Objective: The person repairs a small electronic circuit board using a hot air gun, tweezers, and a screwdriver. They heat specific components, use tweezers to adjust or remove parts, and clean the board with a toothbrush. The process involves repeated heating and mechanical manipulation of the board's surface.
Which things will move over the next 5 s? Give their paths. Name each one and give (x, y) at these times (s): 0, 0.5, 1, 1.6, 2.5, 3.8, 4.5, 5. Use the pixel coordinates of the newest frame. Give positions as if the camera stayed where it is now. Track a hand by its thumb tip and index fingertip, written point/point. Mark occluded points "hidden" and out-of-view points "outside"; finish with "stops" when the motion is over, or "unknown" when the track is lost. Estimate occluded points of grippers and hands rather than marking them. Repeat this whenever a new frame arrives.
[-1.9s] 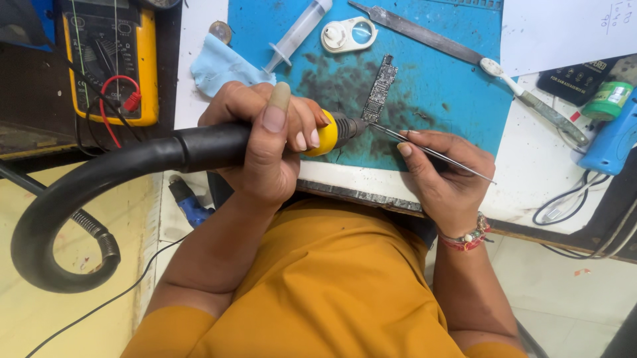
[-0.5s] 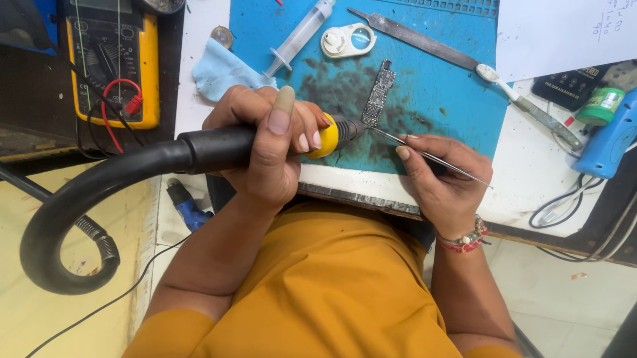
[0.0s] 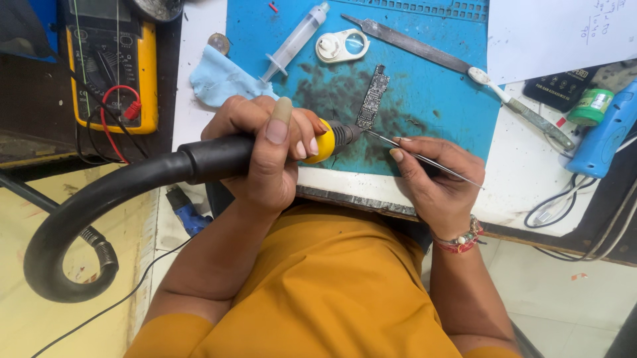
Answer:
left hand: (279, 118)/(276, 141) (275, 123)/(273, 142) (274, 127)/(272, 146) (277, 123)/(275, 142) (280, 122)/(277, 142) (281, 127)/(279, 144) (279, 131)/(277, 149) (277, 130)/(274, 149)

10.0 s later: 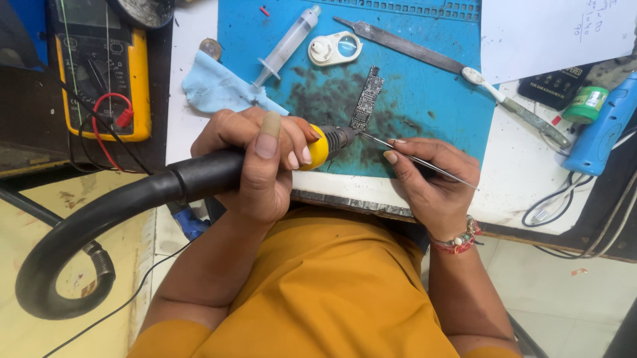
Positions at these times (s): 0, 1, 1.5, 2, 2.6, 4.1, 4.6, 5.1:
black and yellow hot air gun: (229, 169) (225, 170) (226, 167) (225, 167) (226, 165) (218, 175) (159, 209) (65, 235)
left hand: (269, 135)/(265, 153) (264, 136)/(263, 154) (266, 133)/(265, 152) (266, 133)/(265, 152) (266, 132)/(265, 151) (254, 141)/(252, 158) (190, 174)/(194, 187) outside/(46, 236)

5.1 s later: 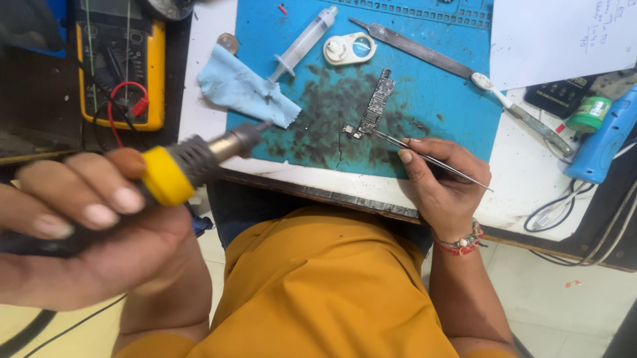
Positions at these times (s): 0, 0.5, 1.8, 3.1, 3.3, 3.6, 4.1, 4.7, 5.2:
black and yellow hot air gun: (85, 219) hidden (16, 87) hidden hidden hidden (27, 58) stops
metal tweezers: (433, 161) (445, 155) (446, 151) (442, 149) (444, 147) (444, 151) (445, 154) (449, 154) (453, 159)
small narrow circuit board: (377, 102) (377, 102) (377, 102) (377, 102) (377, 102) (377, 102) (377, 102) (372, 103) (364, 108)
left hand: outside/(66, 218) outside/(21, 185) (3, 116)/(65, 108) outside/(18, 72) outside/(21, 75) outside/(59, 96) (69, 121)/outside (353, 155)/(351, 128) (366, 153)/(360, 135)
right hand: (406, 152)/(414, 142) (419, 144)/(428, 134) (419, 141)/(429, 131) (415, 141)/(426, 130) (418, 139)/(428, 129) (416, 141)/(427, 129) (418, 142)/(427, 133) (426, 140)/(434, 132) (425, 140)/(431, 135)

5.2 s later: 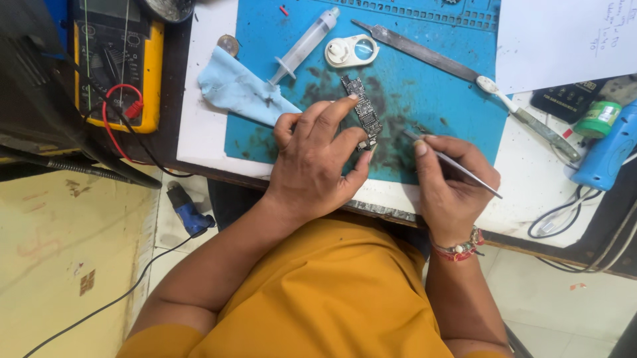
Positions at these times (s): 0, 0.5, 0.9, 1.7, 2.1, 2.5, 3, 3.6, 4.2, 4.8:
metal tweezers: (453, 164) (427, 183) (421, 182) (421, 181) (420, 182) (421, 182) (420, 183) (434, 174) (409, 171) (394, 162)
clear plastic syringe: (306, 45) (306, 45) (306, 45) (306, 45) (306, 45) (306, 45) (306, 45) (304, 43) (319, 102) (318, 108)
left hand: (366, 157)/(360, 139) (365, 161)/(362, 133) (366, 160)/(362, 132) (366, 158)/(362, 131) (367, 157)/(362, 132) (367, 157)/(362, 132) (366, 157)/(361, 133) (308, 67)/(286, 28) (329, 117)/(315, 98) (330, 116)/(318, 99)
right hand: (424, 145)/(431, 140) (407, 168)/(419, 158) (401, 166)/(408, 157) (402, 165)/(408, 157) (401, 166)/(407, 157) (400, 165)/(407, 157) (400, 165)/(406, 157) (413, 162)/(429, 150) (385, 161)/(398, 146) (367, 147)/(378, 133)

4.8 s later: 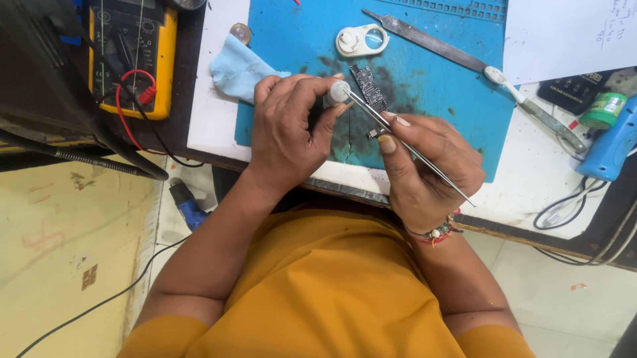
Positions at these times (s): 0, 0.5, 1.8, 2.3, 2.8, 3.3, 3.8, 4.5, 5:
metal tweezers: (410, 148) (410, 149) (429, 156) (442, 175) (434, 171) stops
clear plastic syringe: (335, 94) (337, 95) (331, 71) (296, 46) stops
left hand: (346, 103)/(336, 86) (347, 104)/(337, 85) (332, 89)/(323, 67) (375, 146)/(373, 117) stops
right hand: (384, 133)/(396, 119) (383, 134)/(396, 120) (409, 142)/(421, 129) (423, 161)/(431, 153) (414, 157)/(422, 147) stops

